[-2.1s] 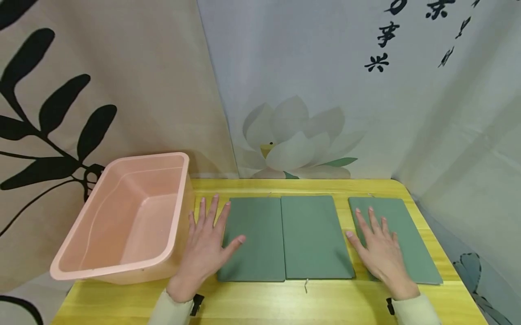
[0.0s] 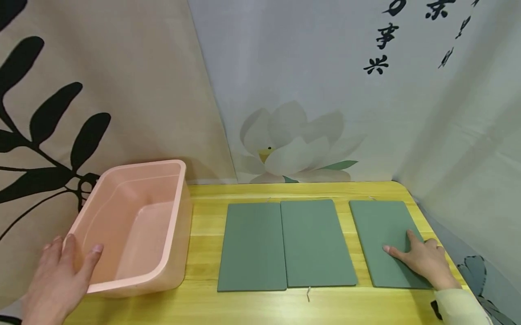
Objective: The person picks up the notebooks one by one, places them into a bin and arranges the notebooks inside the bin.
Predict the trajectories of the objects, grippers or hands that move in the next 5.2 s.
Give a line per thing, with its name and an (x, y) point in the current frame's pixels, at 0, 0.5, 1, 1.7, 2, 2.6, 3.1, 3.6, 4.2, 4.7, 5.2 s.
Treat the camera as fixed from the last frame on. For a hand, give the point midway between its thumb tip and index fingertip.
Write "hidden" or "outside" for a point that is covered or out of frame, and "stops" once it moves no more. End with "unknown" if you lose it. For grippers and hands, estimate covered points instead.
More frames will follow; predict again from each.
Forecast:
green notebook: (395, 242) (395, 243) (396, 246) (397, 250) (400, 250) (405, 249) (414, 243) (401, 238) (369, 231) (328, 229) (280, 224)
right hand: (394, 239) (395, 236) (396, 235) (403, 239) (409, 235) (423, 230) (437, 229) (428, 225) (396, 218) (355, 213) (307, 204)

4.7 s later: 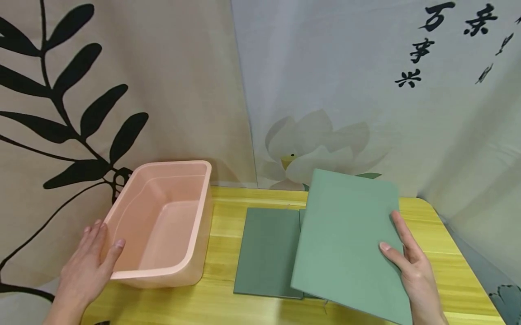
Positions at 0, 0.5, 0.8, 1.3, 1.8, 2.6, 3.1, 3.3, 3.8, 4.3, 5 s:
green notebook: (352, 239) (303, 229) (266, 227) (209, 215) (179, 212) (178, 236) stops
green notebook with ribbon bookmark: (302, 217) (302, 217) (302, 217) (302, 217) (302, 217) (302, 217) (302, 217) (302, 217) (302, 217) (302, 217) (335, 252)
right hand: (381, 225) (332, 211) (295, 208) (236, 195) (193, 190) (167, 199) (203, 211) (223, 224) (277, 245) (323, 245) (338, 256)

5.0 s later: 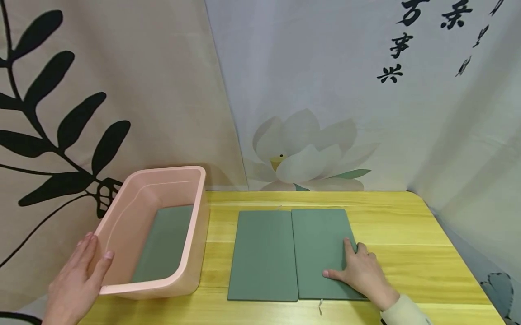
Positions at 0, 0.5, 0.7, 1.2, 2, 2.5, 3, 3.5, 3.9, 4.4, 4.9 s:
green notebook with ribbon bookmark: (326, 252) (327, 252) (331, 253) (337, 254) (340, 253) (341, 253) (339, 253) (338, 253) (338, 253) (341, 245) (309, 240)
right hand: (330, 255) (331, 252) (335, 252) (343, 249) (348, 241) (349, 241) (347, 237) (344, 238) (350, 235) (361, 225) (335, 219)

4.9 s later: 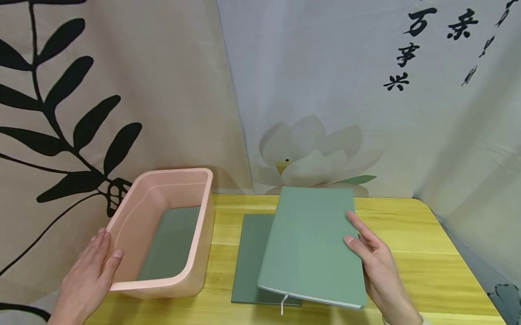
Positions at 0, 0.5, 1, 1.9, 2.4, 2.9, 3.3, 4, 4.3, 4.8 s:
green notebook with ribbon bookmark: (315, 243) (262, 239) (225, 232) (180, 219) (161, 225) (152, 228) (161, 236) (171, 242) stops
green notebook: (252, 255) (252, 255) (252, 255) (252, 255) (252, 255) (252, 255) (252, 255) (252, 255) (252, 255) (264, 255)
right hand: (340, 223) (293, 218) (257, 208) (206, 195) (180, 198) (164, 201) (158, 207) (212, 222) (245, 244) (262, 274)

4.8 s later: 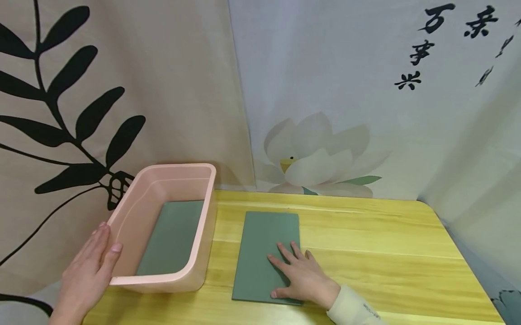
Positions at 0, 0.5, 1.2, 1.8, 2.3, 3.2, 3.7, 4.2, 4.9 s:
green notebook: (269, 255) (286, 263) (297, 265) (297, 265) (299, 264) (306, 265) (300, 253) (283, 236) (229, 220)
right hand: (264, 273) (287, 283) (306, 263) (303, 255) (307, 249) (316, 247) (317, 240) (306, 226) (255, 206)

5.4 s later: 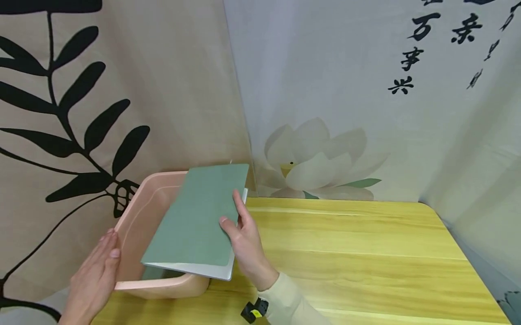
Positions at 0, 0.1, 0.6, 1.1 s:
green notebook: (201, 218) (195, 218) (171, 226) (161, 228)
right hand: (223, 202) (217, 201) (188, 204) (173, 208)

